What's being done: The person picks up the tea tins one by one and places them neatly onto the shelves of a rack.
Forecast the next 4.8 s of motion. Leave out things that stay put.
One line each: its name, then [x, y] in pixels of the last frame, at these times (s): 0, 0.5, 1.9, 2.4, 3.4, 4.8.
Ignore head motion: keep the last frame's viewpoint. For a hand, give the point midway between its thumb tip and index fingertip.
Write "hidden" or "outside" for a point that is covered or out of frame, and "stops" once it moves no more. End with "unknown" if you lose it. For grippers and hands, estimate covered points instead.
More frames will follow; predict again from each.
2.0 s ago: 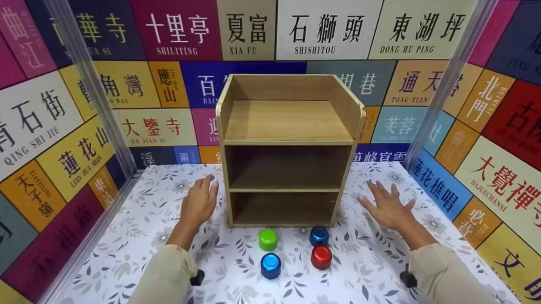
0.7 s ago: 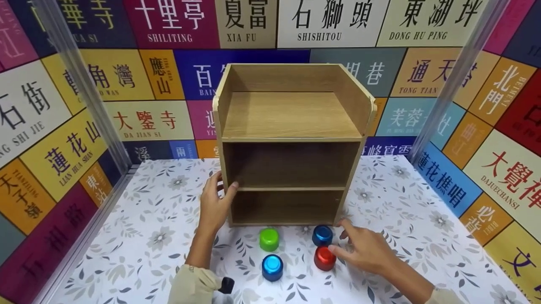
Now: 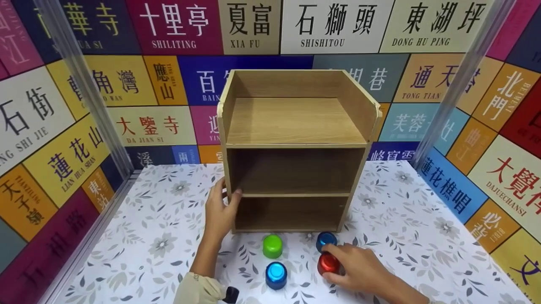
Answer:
red tea tin: [328, 264] [330, 260] [346, 182] [352, 154] [348, 134] [345, 130]
right hand: [328, 259] [328, 255] [344, 175] [350, 147] [345, 125] [343, 119]

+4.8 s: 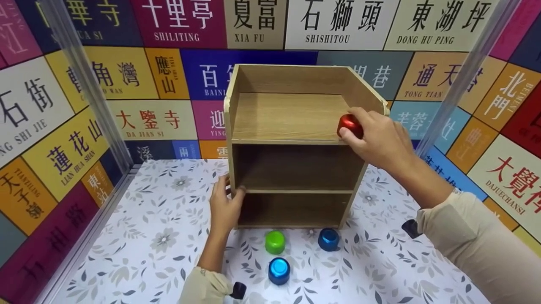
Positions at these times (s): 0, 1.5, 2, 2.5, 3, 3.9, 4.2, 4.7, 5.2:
blue tea tin: [329, 239] [329, 239] [329, 239] [328, 238] [328, 239] [328, 242] [328, 241] [326, 232] [329, 218]
right hand: [350, 116] [343, 197] [335, 217] [328, 231] [327, 235] [325, 238] [325, 235] [325, 226] [327, 212]

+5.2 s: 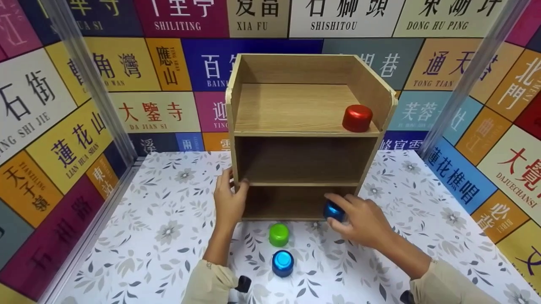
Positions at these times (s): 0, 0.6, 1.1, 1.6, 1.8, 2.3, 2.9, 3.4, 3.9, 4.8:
blue tea tin: [334, 211] [337, 199] [333, 183] [333, 163] [332, 154] [331, 138] [327, 125] [327, 121] [322, 118] [323, 118]
right hand: [332, 205] [335, 192] [331, 177] [332, 155] [330, 147] [328, 131] [324, 117] [323, 113] [318, 109] [319, 110]

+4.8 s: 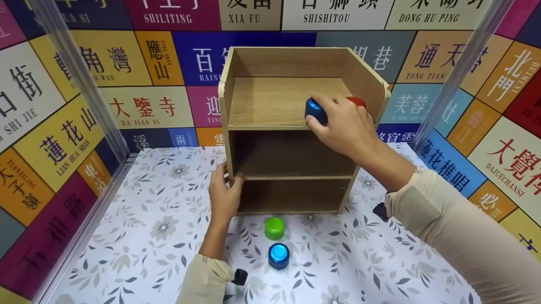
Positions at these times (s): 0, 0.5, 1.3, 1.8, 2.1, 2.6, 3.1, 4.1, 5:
blue tea tin: [278, 256] [278, 256] [278, 256] [278, 256] [278, 256] [278, 256] [279, 256] [283, 233] [282, 205]
right hand: [312, 102] [319, 100] [299, 191] [280, 239] [277, 247] [277, 251] [277, 253] [283, 228] [280, 199]

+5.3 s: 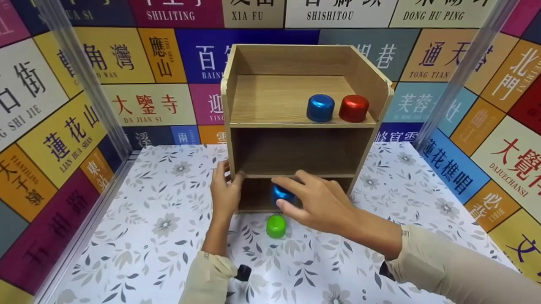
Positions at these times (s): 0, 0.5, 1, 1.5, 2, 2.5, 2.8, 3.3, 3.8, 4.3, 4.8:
blue tea tin: [283, 193] [281, 182] [279, 160] [281, 134] [284, 114] [284, 107] [283, 107] [286, 103] stops
right hand: [281, 188] [279, 174] [275, 153] [278, 126] [281, 104] [280, 97] [280, 97] [283, 93] [284, 95] [284, 94] [290, 93]

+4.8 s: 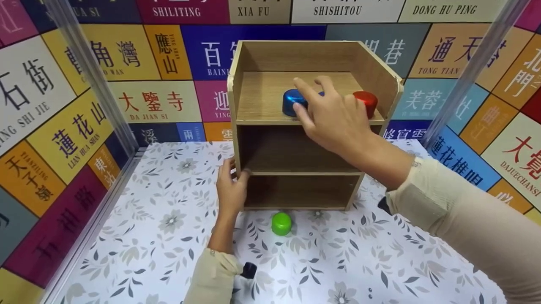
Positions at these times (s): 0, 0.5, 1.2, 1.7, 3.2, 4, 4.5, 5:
green tea tin: [281, 223] [281, 223] [281, 223] [281, 223] [280, 224] [278, 220] [274, 209] [269, 199]
right hand: [298, 89] [319, 126] [308, 180] [289, 209] [279, 221] [275, 217] [270, 206] [264, 194]

